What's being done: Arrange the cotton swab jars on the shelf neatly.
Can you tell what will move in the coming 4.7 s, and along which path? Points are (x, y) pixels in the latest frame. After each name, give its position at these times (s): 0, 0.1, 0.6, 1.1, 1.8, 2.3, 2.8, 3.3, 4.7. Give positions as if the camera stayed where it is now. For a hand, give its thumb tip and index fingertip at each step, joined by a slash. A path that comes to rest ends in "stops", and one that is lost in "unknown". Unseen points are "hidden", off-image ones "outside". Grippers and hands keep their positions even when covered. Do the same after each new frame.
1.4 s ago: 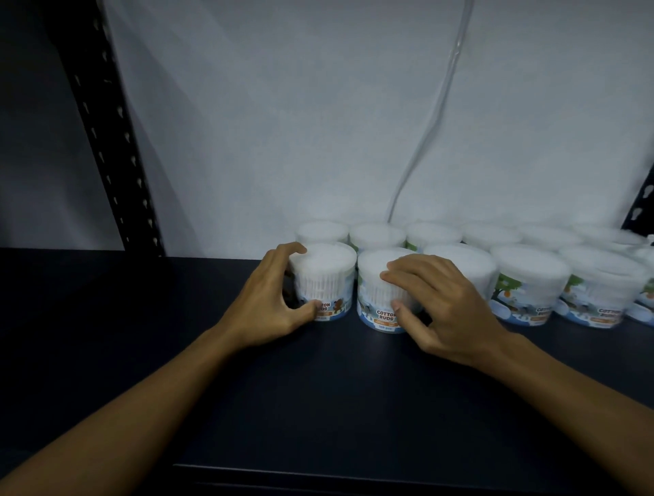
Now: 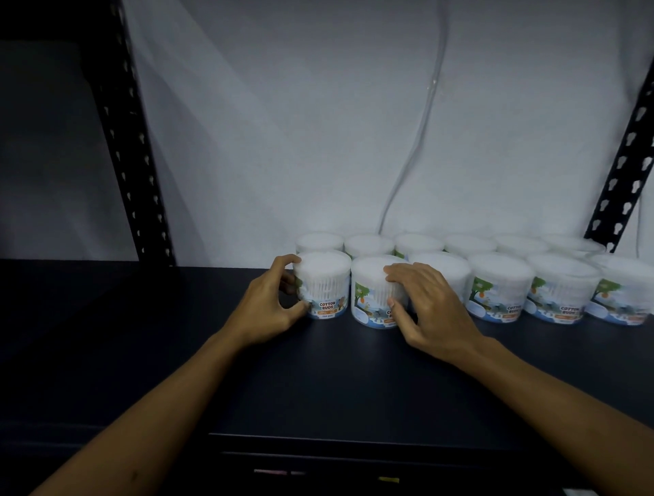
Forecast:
left hand: (309, 304)/(303, 261) (313, 305)/(302, 261) (319, 306)/(300, 263) (317, 303)/(301, 257) (315, 302)/(300, 255) (311, 306)/(289, 252) (308, 324)/(287, 309) (332, 314)/(298, 306) (386, 306)/(351, 291)
right hand: (392, 299)/(390, 274) (392, 299)/(389, 274) (392, 299)/(389, 274) (391, 299)/(388, 274) (391, 297)/(389, 273) (405, 299)/(402, 274) (426, 338)/(421, 340) (425, 342)/(420, 347) (448, 301)/(449, 276)

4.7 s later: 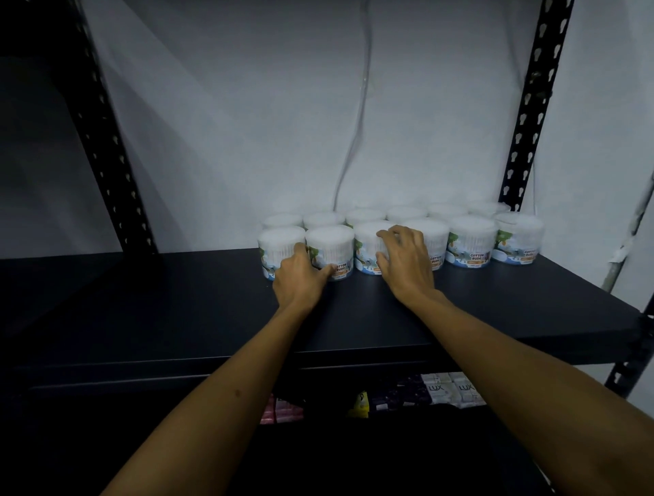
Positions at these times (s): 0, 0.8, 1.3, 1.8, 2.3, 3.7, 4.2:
left hand: (333, 263)/(306, 255) (329, 264)/(316, 259) (354, 273)/(346, 265) (360, 276)/(352, 271) (369, 277)/(365, 269) (422, 269)/(422, 224) (421, 269)/(422, 223)
right hand: (383, 257)/(383, 237) (408, 250)/(407, 228) (433, 249)/(430, 231) (401, 267)/(393, 253) (437, 254)/(430, 238) (485, 255)/(481, 227) (497, 248)/(496, 218)

